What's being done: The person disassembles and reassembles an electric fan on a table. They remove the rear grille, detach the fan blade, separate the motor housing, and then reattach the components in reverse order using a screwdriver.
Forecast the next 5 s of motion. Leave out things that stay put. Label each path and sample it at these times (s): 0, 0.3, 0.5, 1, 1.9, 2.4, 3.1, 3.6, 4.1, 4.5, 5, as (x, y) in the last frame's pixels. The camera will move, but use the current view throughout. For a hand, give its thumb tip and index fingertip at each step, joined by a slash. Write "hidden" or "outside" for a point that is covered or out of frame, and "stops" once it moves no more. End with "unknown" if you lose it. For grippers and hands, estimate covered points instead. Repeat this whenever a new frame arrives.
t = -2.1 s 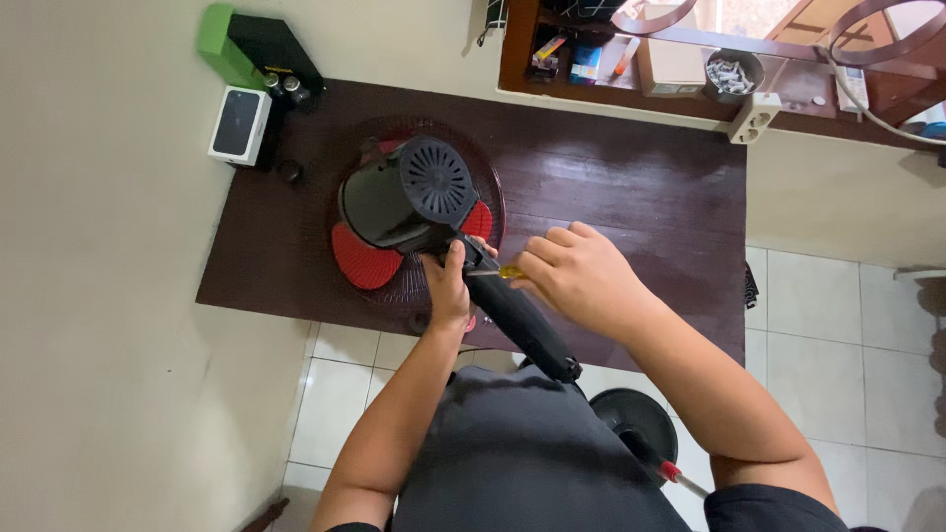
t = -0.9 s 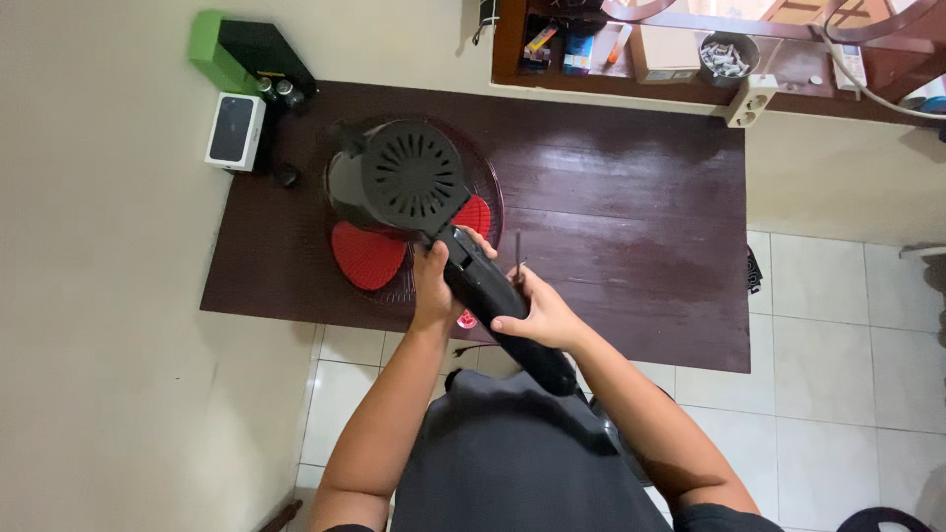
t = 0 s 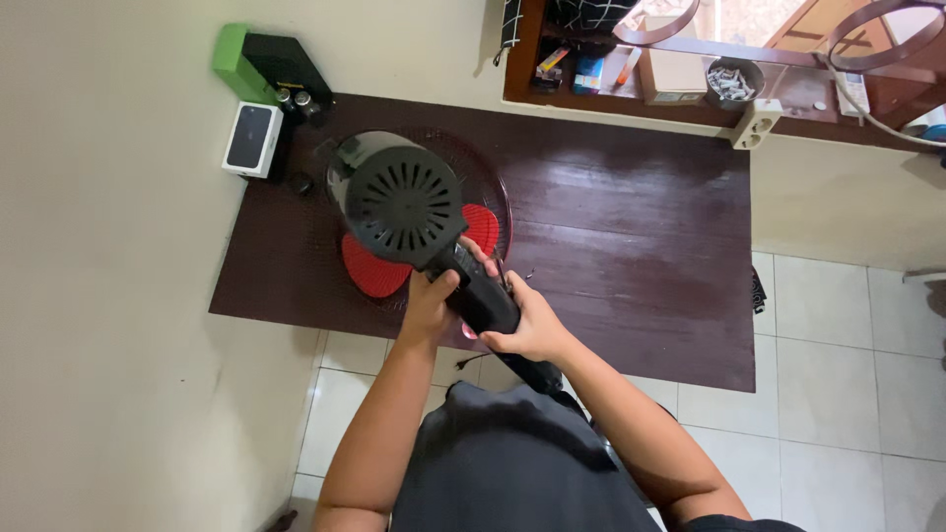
black fan motor housing with neck: (443, 259) (428, 263) (412, 263) (373, 275) (385, 268) (388, 263) (386, 262) (381, 262) (366, 262) (377, 252) (375, 247)
yellow-handled screwdriver: (504, 281) (502, 283) (512, 280) (541, 292) (558, 284) (550, 311) (530, 317) (525, 312) (520, 306) (531, 292) (520, 299)
small silver screw: hidden hidden hidden hidden (532, 288) (507, 326) (496, 326) (493, 320) hidden hidden hidden
left hand: (453, 277)/(469, 245) (448, 277)/(453, 249) (429, 279)/(437, 253) (393, 285)/(387, 259) (400, 276)/(397, 246) (398, 272)/(396, 244) (397, 271)/(396, 243) (391, 272)/(390, 242) (378, 268)/(394, 253) (389, 260)/(386, 236) (387, 257)/(385, 234)
right hand: (485, 339)/(495, 293) (480, 338)/(491, 294) (496, 305)/(498, 289) (537, 307)/(548, 304) (534, 288)/(542, 290) (515, 324)/(511, 321) (498, 330)/(505, 328) (503, 326)/(505, 324) (541, 327)/(530, 300) (541, 296)/(552, 270) (524, 309)/(530, 285)

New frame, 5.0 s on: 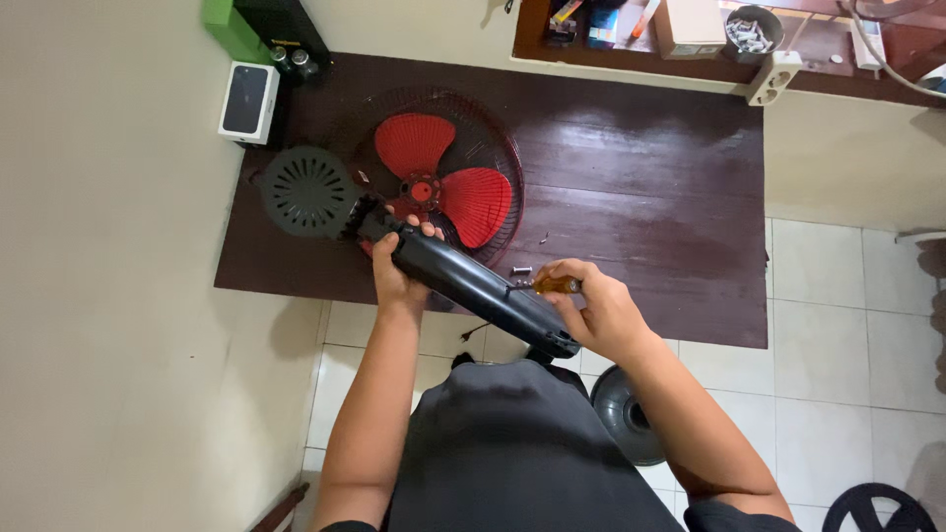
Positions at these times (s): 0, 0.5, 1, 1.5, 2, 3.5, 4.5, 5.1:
black fan motor housing with neck: (381, 226) (383, 225) (367, 228) (367, 227) (366, 225) (363, 227) (362, 230) (363, 237)
yellow-handled screwdriver: (544, 284) (532, 292) (530, 297) (528, 295) (521, 295) (515, 290) (514, 289) (511, 296)
left hand: (395, 237)/(391, 212) (396, 236)/(392, 210) (386, 239)/(381, 208) (385, 237)/(391, 212) (391, 235)/(373, 202) (383, 232)/(377, 205) (382, 237)/(375, 209) (381, 240)/(383, 217)
right hand: (548, 295)/(556, 269) (533, 309)/(538, 294) (532, 316)/(558, 305) (528, 319)/(548, 294) (536, 313)/(535, 294) (522, 311)/(528, 295) (520, 309)/(527, 294) (511, 314)/(531, 305)

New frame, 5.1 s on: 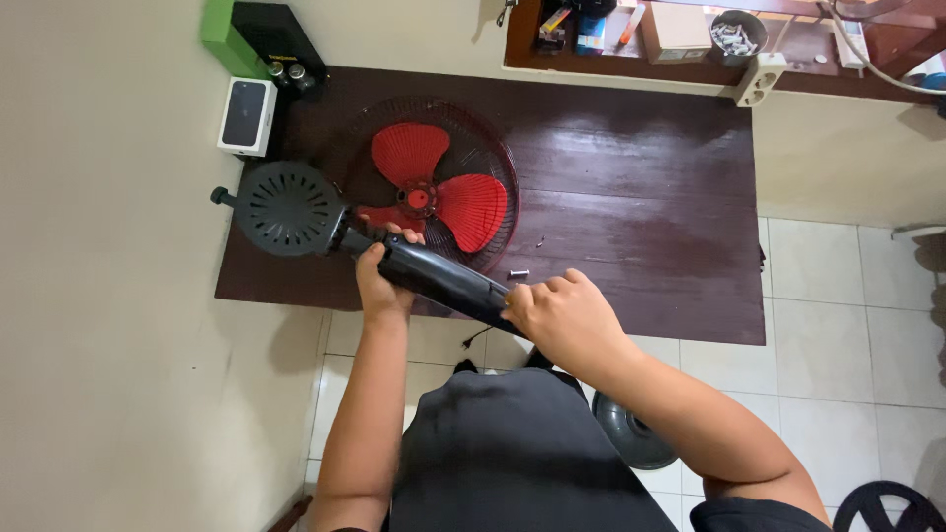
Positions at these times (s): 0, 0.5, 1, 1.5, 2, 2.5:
yellow-handled screwdriver: (508, 299) (505, 299) (518, 279) (560, 244) (568, 272) (574, 292)
left hand: (380, 245)/(382, 222) (381, 250)/(364, 218) (376, 255)/(357, 226) (379, 258)/(357, 228) (385, 261)/(362, 233) (384, 262)/(364, 237)
right hand: (509, 316)/(529, 307) (509, 308)/(521, 299) (512, 286)/(541, 283) (551, 245)/(552, 237) (527, 273)/(533, 265) (525, 281)/(524, 273)

